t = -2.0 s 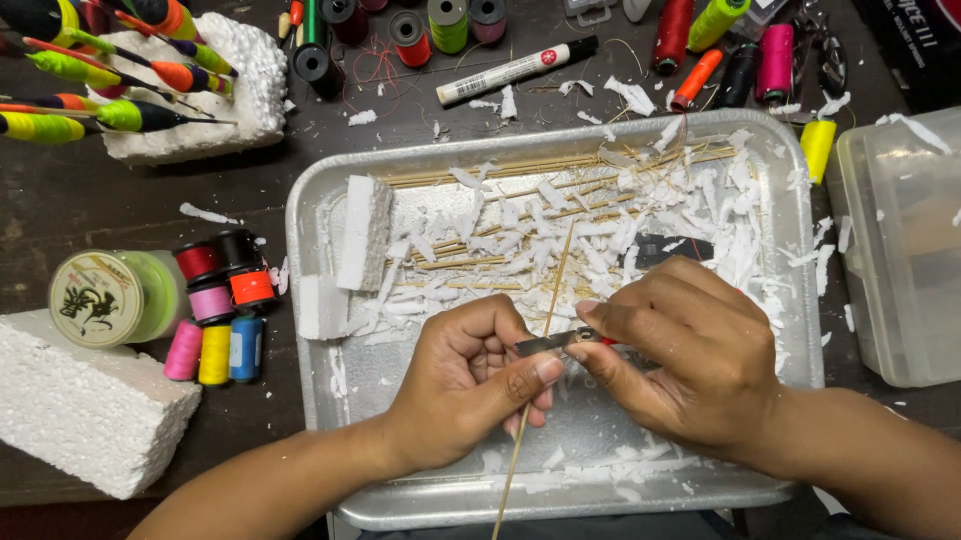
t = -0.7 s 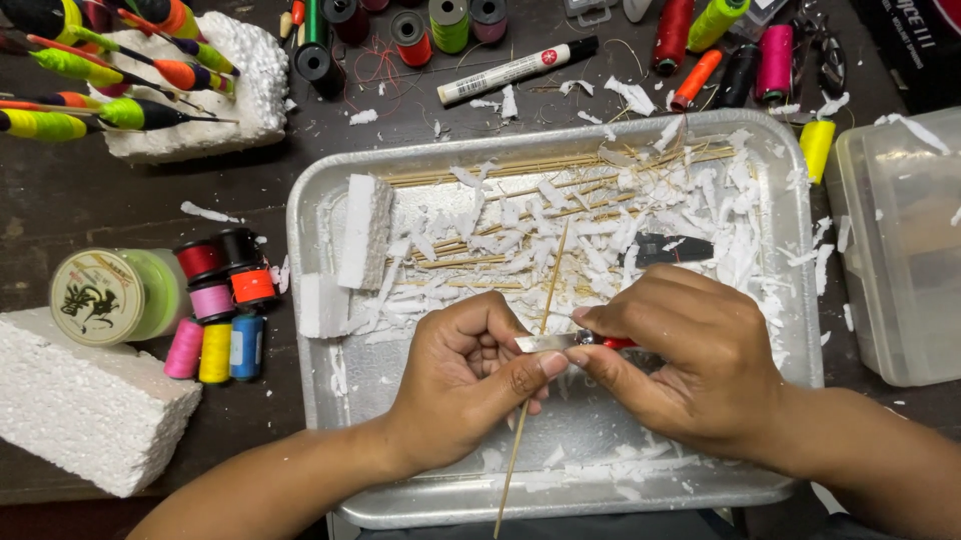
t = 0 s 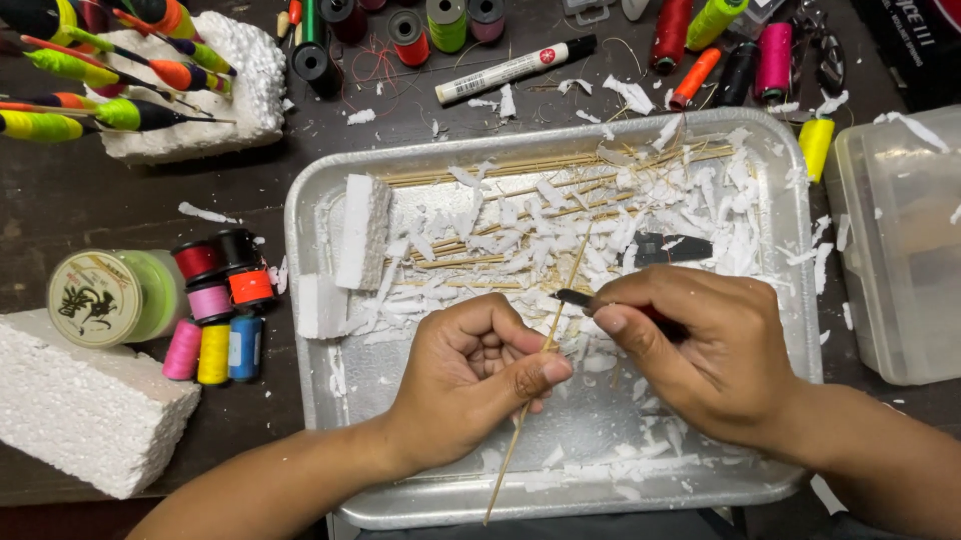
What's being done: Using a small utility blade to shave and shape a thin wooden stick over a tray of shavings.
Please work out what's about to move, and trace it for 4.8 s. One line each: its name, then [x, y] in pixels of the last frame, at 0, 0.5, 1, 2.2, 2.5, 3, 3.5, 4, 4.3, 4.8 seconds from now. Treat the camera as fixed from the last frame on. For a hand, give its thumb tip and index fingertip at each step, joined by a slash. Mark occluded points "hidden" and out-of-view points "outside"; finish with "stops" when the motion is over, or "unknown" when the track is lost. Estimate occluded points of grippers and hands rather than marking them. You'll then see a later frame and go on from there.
red-handled utility knife: [619, 309] [607, 330] [604, 336] [605, 339] [608, 335] [606, 343] [600, 334] [595, 336] [592, 334] [610, 309]
right hand: [603, 315]/[599, 315] [586, 332]/[589, 343] [584, 336]/[586, 348] [587, 342]/[595, 354] [586, 339]/[589, 357] [584, 343]/[590, 359] [590, 347]/[580, 333] [581, 348]/[573, 332] [580, 345]/[574, 324] [593, 321]/[588, 305]

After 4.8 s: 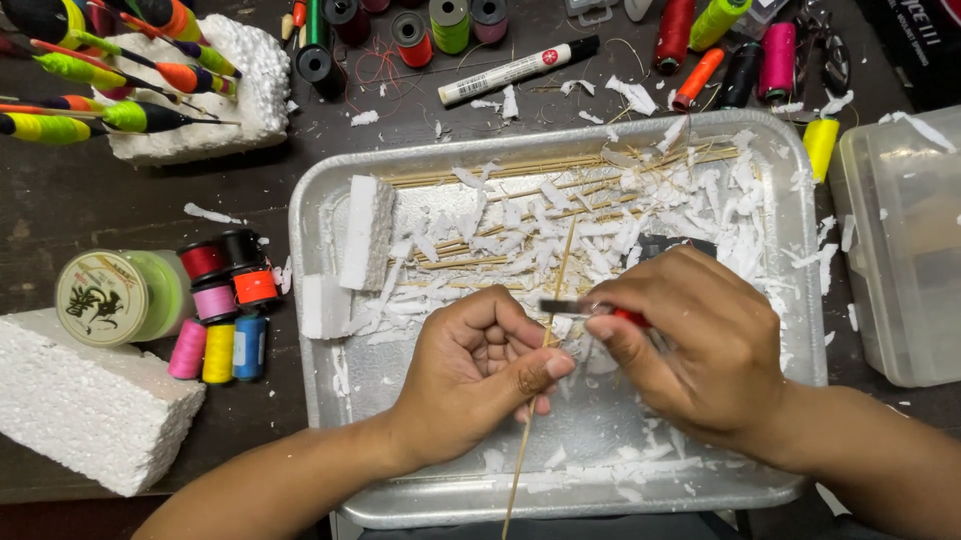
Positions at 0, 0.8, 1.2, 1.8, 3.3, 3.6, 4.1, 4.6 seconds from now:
thin wooden stick: [538, 380] [555, 364] [563, 359] [550, 367] stops
red-handled utility knife: [613, 310] [673, 290] [653, 313] [673, 279] [605, 326] [624, 314] [607, 328] [609, 325]
left hand: [565, 363]/[536, 355] [580, 366]/[556, 363] [577, 362]/[573, 363] [568, 353]/[564, 315] [571, 354]/[545, 366] [570, 355]/[561, 362] [567, 350]/[549, 367] [563, 349]/[549, 368]
right hand: [596, 323]/[591, 306] [596, 296]/[594, 307] [574, 335]/[560, 325] [644, 289]/[649, 280] [593, 326]/[598, 333] [607, 308]/[612, 320] [598, 326]/[599, 335] [598, 324]/[599, 333]

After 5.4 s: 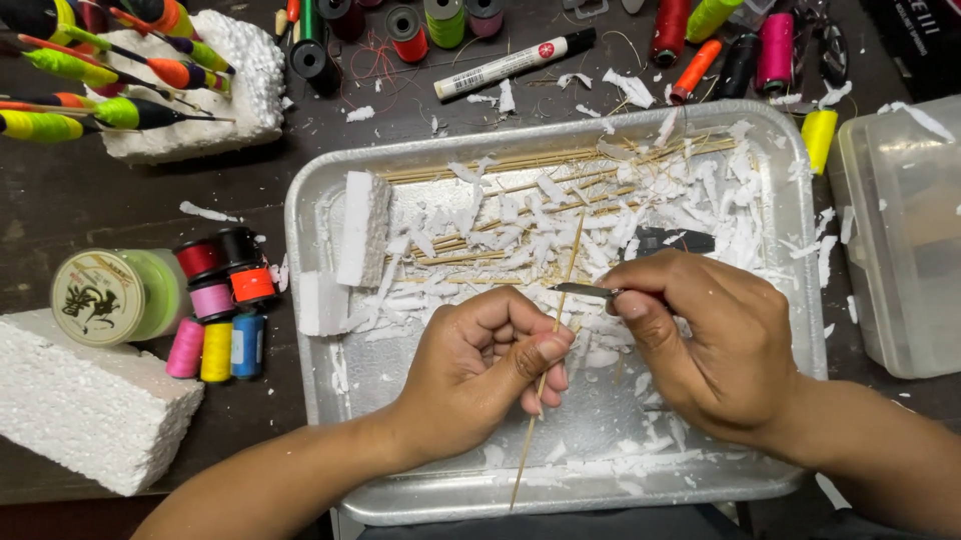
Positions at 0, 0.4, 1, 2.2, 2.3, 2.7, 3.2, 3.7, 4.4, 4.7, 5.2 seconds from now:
thin wooden stick: [548, 360] [539, 361] [540, 371] [547, 376] [548, 377] [542, 377] [550, 385] [544, 385] [555, 395] stops
red-handled utility knife: [625, 295] [588, 319] [590, 316] [618, 282] [624, 272] [602, 315] [646, 254] [604, 321] [629, 272] [622, 295] [611, 316]
left hand: [560, 341]/[560, 350] [559, 340]/[546, 343] [562, 348]/[543, 354] [563, 365]/[552, 374] [563, 364]/[552, 374] [554, 353]/[542, 367] [564, 371]/[551, 383] [555, 359]/[548, 376] [568, 379]/[552, 393] [561, 372]/[557, 389] [558, 375]/[560, 388]
right hand: [629, 300]/[607, 285] [580, 333]/[581, 303] [583, 320]/[589, 306] [606, 285]/[624, 281] [615, 278]/[627, 270] [599, 322]/[612, 307] [640, 259]/[656, 257] [597, 330]/[609, 315] [618, 283]/[640, 284] [611, 300]/[630, 296] [609, 330]/[618, 310]

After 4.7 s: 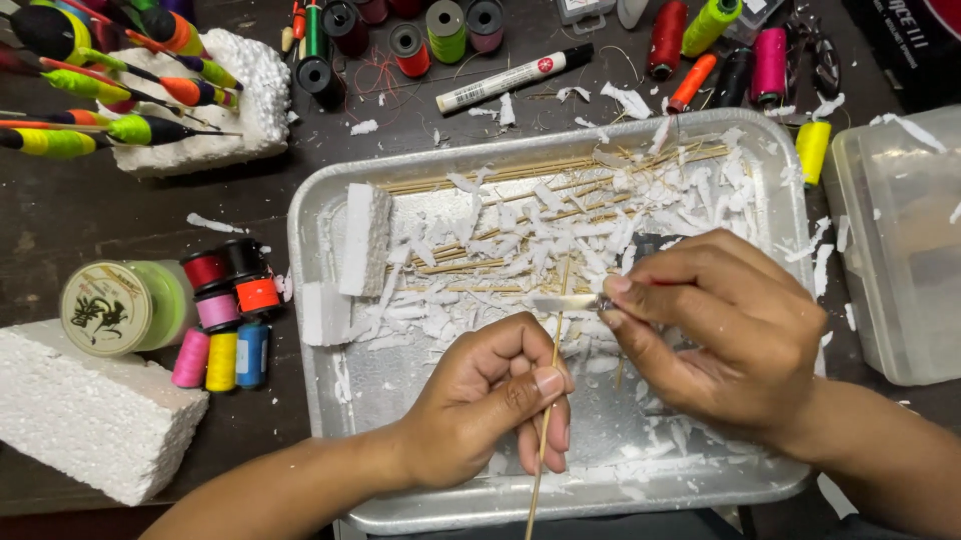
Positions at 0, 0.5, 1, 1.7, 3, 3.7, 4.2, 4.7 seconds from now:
red-handled utility knife: [616, 300] [605, 321] [635, 266] [626, 290] [612, 313] [621, 293] [607, 324] [611, 295]
right hand: [605, 306]/[624, 302] [603, 334]/[612, 315] [623, 273]/[640, 274] [616, 298]/[632, 291] [606, 322]/[618, 304] [607, 302]/[629, 300] [598, 333]/[614, 321] [601, 303]/[618, 295]

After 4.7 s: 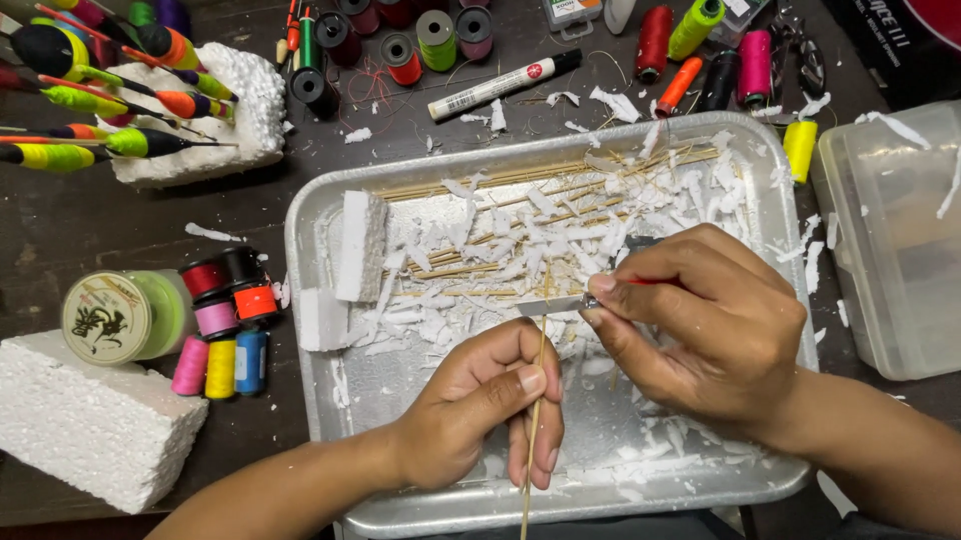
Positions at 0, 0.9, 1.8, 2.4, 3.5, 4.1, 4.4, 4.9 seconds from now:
red-handled utility knife: [601, 297] [603, 316] [609, 310] [606, 307] [599, 324] [607, 301] [606, 304] [617, 291]
right hand: [592, 305]/[608, 297] [590, 329]/[616, 321] [599, 320]/[625, 323] [594, 311]/[624, 313] [589, 336]/[610, 326] [588, 308]/[620, 305] [593, 315]/[612, 305] [599, 301]/[620, 295]

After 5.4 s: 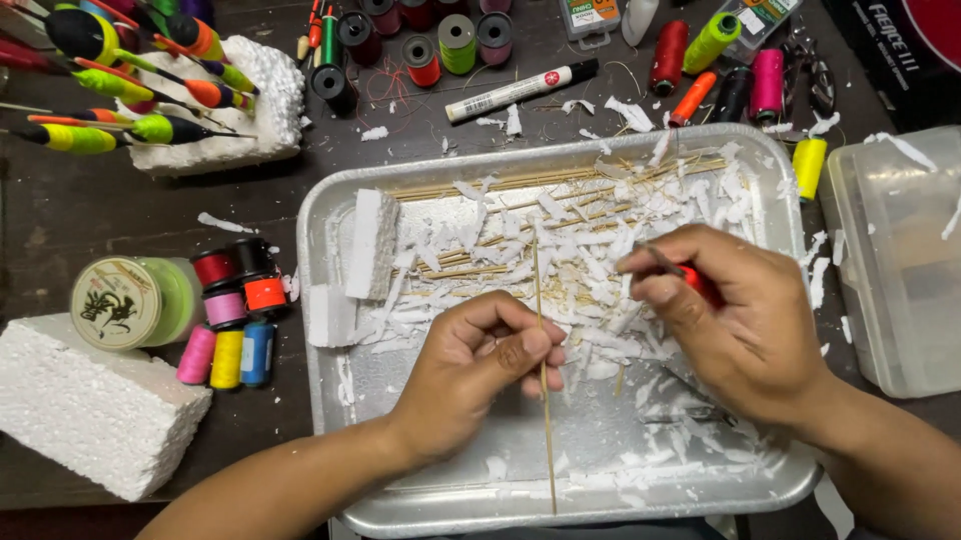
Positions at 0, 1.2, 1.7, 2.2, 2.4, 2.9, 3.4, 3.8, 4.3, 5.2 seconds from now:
thin wooden stick: [544, 370] [573, 323] [561, 334] [550, 365] [559, 374] [554, 382] [548, 379] [547, 378] [546, 371] [542, 378]
red-handled utility knife: [685, 274] [657, 316] [640, 334] [667, 286] [650, 288] [641, 293] [624, 316] [608, 331] [606, 335] [615, 338]
left hand: [543, 337]/[549, 345] [499, 272]/[506, 275] [534, 311]/[543, 318] [558, 336]/[571, 334] [570, 356]/[576, 355] [572, 371]/[565, 374] [567, 364]/[558, 368] [568, 367]/[552, 370] [566, 356]/[548, 368] [554, 352]/[547, 346]
right hand: [646, 281]/[626, 266] [583, 356]/[592, 355] [572, 367]/[579, 370] [664, 276]/[656, 296] [642, 283]/[619, 304] [624, 286]/[617, 307] [604, 309]/[604, 328] [592, 327]/[594, 339] [590, 329]/[595, 344] [602, 354]/[575, 313]

